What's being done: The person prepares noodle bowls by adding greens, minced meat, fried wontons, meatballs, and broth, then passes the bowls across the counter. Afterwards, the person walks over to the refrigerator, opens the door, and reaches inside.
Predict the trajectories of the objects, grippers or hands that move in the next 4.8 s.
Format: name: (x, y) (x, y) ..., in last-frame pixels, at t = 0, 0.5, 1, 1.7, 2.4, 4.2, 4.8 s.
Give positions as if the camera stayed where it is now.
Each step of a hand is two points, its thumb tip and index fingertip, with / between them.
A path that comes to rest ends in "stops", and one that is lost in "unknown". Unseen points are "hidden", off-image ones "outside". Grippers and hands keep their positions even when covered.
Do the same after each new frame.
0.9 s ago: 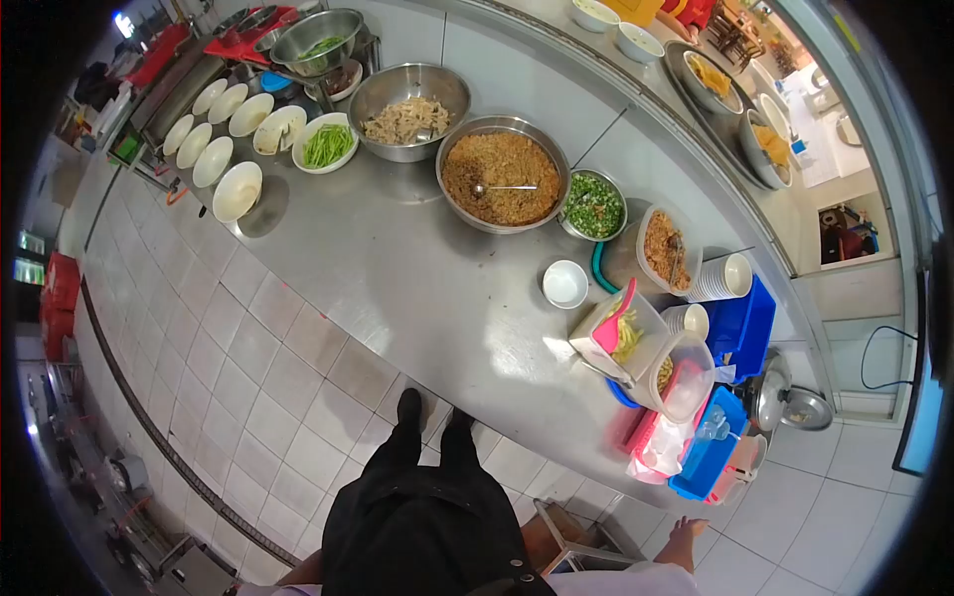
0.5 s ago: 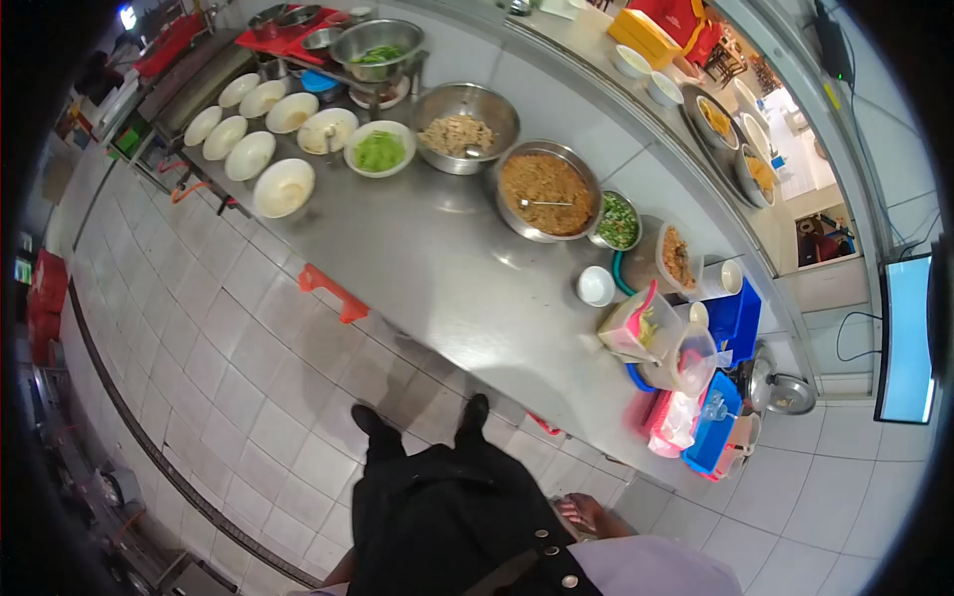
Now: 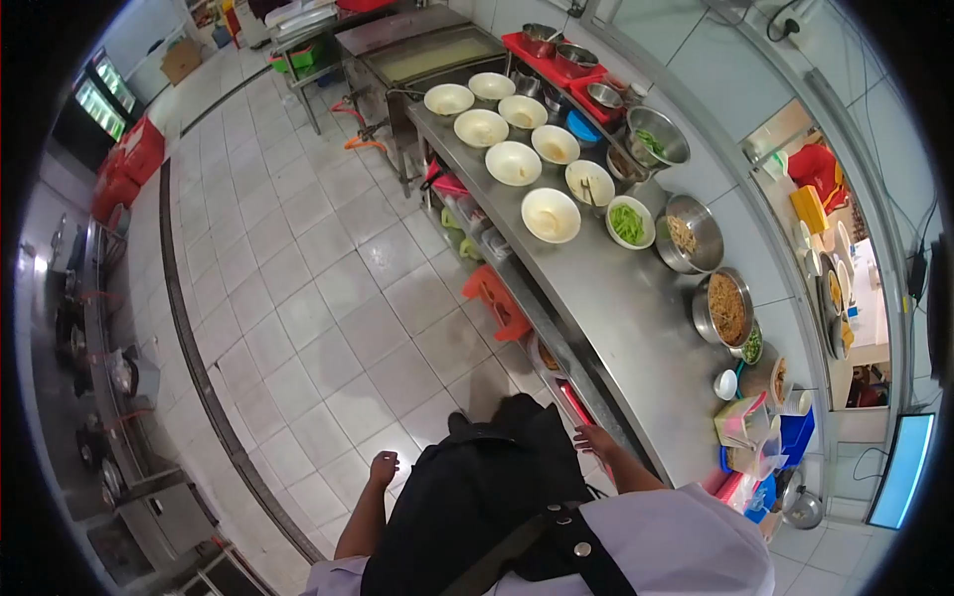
left hand: (396, 451)/(396, 453) (336, 394)/(338, 399) unknown
right hand: (580, 427)/(574, 430) (493, 332)/(500, 336) (286, 127)/(292, 132) (270, 129)/(278, 132) (217, 100)/(224, 103) (181, 65)/(182, 66) (156, 76)/(157, 78)

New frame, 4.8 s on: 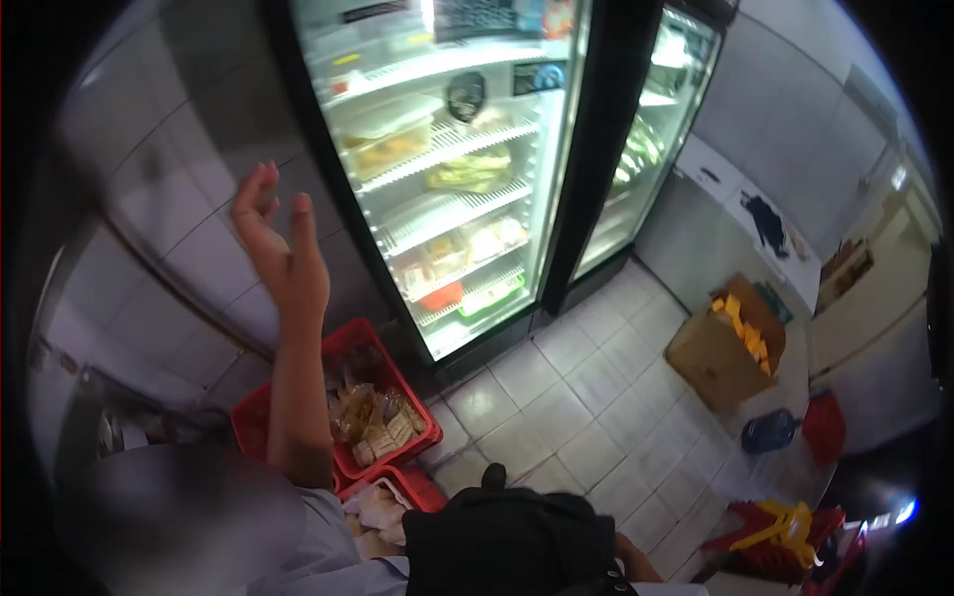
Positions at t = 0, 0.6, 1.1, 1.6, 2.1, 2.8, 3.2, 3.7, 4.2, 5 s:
glass refrigerator door with black frame: (452, 164) (424, 194) (435, 194) (434, 165) (418, 171) (424, 172) (428, 186) (443, 206) (633, 224) (645, 318)
left hand: (302, 193)/(262, 172) (375, 225)/(354, 240) (386, 236)/(358, 259) (380, 234)/(357, 251) (375, 203)/(337, 225) (377, 213)/(352, 238) (388, 223)/(348, 232) (474, 325)/(431, 316) (567, 379)/(569, 383) (434, 313)/(425, 312)
right hand: (598, 544)/(596, 541) (643, 441)/(637, 447) (600, 518)/(590, 523) outside outside outside outside (631, 564)/(627, 563) (633, 417)/(643, 379) (702, 416)/(699, 394)

